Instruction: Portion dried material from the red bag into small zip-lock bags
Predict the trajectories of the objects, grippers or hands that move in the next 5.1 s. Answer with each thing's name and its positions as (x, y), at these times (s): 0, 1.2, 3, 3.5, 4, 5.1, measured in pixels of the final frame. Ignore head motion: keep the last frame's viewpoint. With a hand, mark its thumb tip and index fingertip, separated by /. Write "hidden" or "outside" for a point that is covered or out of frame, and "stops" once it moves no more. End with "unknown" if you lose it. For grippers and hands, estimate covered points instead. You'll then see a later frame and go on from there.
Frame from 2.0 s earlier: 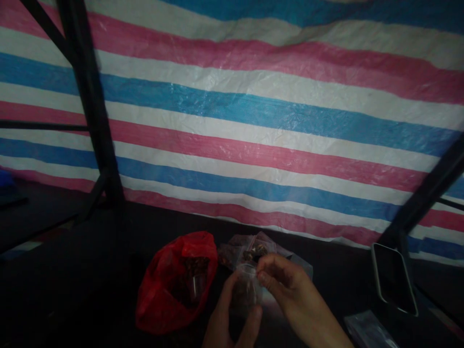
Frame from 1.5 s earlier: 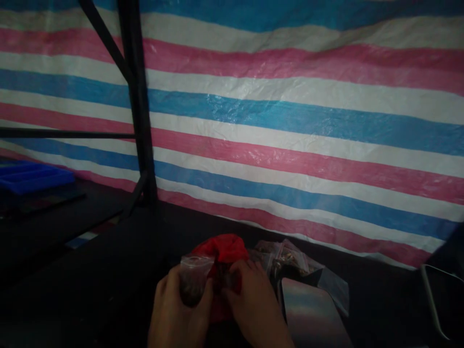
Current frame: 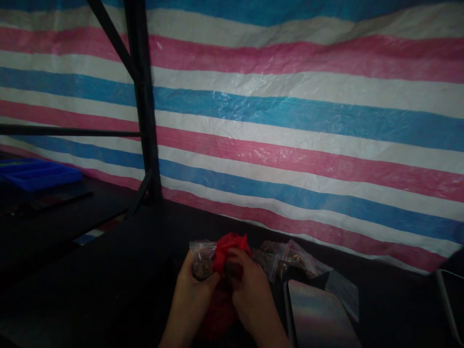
small zip-lock bag of dried material: (202, 260) (222, 273) (315, 326) (315, 326) (315, 326) (211, 274)
small clear plastic scoop cup: (233, 269) (230, 265) (238, 288) (238, 288) (238, 288) (238, 272)
left hand: (216, 270)/(213, 249) (227, 272)/(226, 267) unknown
right hand: (239, 282)/(223, 251) (243, 264)/(216, 254) (352, 273)/(338, 275) (331, 286)/(320, 280) (330, 293)/(328, 299) (235, 279)/(232, 270)

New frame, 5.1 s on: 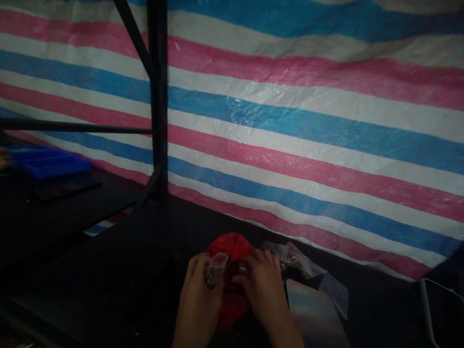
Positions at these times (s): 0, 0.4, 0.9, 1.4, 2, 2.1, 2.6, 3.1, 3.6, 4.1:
small zip-lock bag of dried material: (215, 270) (216, 268) (218, 270) (213, 269) (219, 271) (220, 272) (229, 273) (208, 266) (276, 289) (316, 321)
small clear plastic scoop cup: (241, 270) (241, 271) (251, 272) (239, 272) (243, 267) (245, 266) (243, 267) (242, 266) (245, 276) (248, 288)
left hand: (218, 267)/(218, 261) (218, 270)/(222, 267) (225, 264)/(225, 262) (226, 266)/(227, 260) (227, 266)/(227, 263) (226, 265)/(226, 261) (230, 273)/(236, 271) (223, 256)/(212, 251) (267, 308)/(259, 265) (256, 290)/(253, 274)
right hand: (238, 276)/(236, 268) (248, 278)/(230, 262) (246, 271)/(238, 262) (243, 277)/(231, 268) (247, 272)/(239, 260) (248, 270)/(240, 257) (251, 273)/(229, 256) (244, 272)/(241, 254) (290, 271)/(295, 275) (335, 280)/(328, 279)

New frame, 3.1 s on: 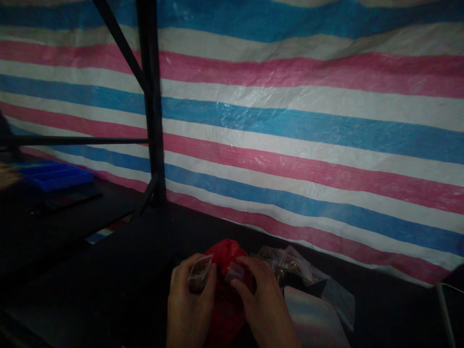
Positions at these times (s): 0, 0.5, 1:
small zip-lock bag of dried material: (199, 274) (271, 296) (315, 332)
small clear plastic scoop cup: (235, 273) (237, 284) (240, 296)
left hand: (213, 263)/(204, 257) (260, 317)/(253, 271) (249, 298)/(247, 281)
right hand: (237, 278)/(234, 259) (280, 276)/(288, 282) (335, 286)/(328, 285)

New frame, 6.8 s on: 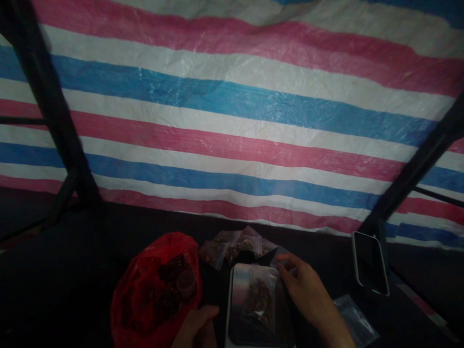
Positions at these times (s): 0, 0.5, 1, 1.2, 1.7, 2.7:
small zip-lock bag of dried material: (260, 300) (260, 300) (128, 310) (110, 303) (133, 300) (172, 292)
small clear plastic scoop cup: (186, 283) (186, 283) (186, 283) (185, 285) (175, 294) (167, 288)
right hand: (277, 261)/(273, 260) (264, 269)/(262, 260) (189, 282)/(185, 264) (187, 299)/(175, 282) (177, 309)/(152, 298) (164, 309)/(126, 288)

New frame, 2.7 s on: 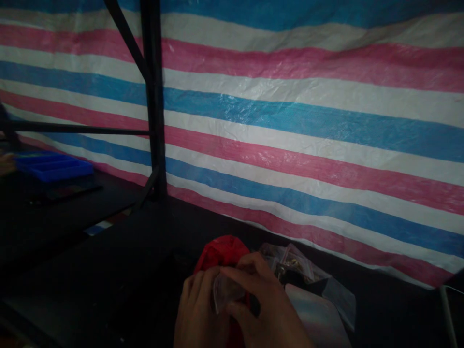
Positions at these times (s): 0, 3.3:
small zip-lock bag of dried material: (223, 291) (279, 314)
left hand: (218, 296)/(226, 278) (289, 297)/(285, 297)
right hand: (238, 308)/(210, 278) (303, 294)/(301, 286)

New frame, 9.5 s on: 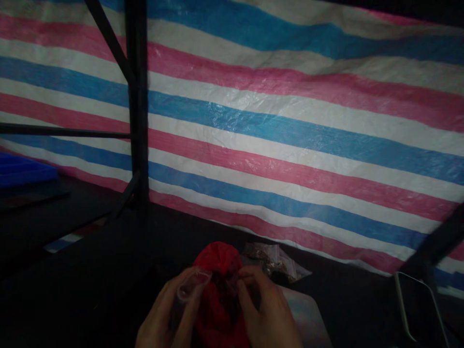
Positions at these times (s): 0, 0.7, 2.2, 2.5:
small clear plastic scoop cup: (233, 284) (231, 283) (235, 288) (234, 296)
small clear zip-lock bag: hidden (208, 292) (193, 293) (200, 293)
right hand: (240, 281)/(231, 280) (241, 290)/(225, 276) (246, 299)/(231, 275) (249, 307)/(234, 286)

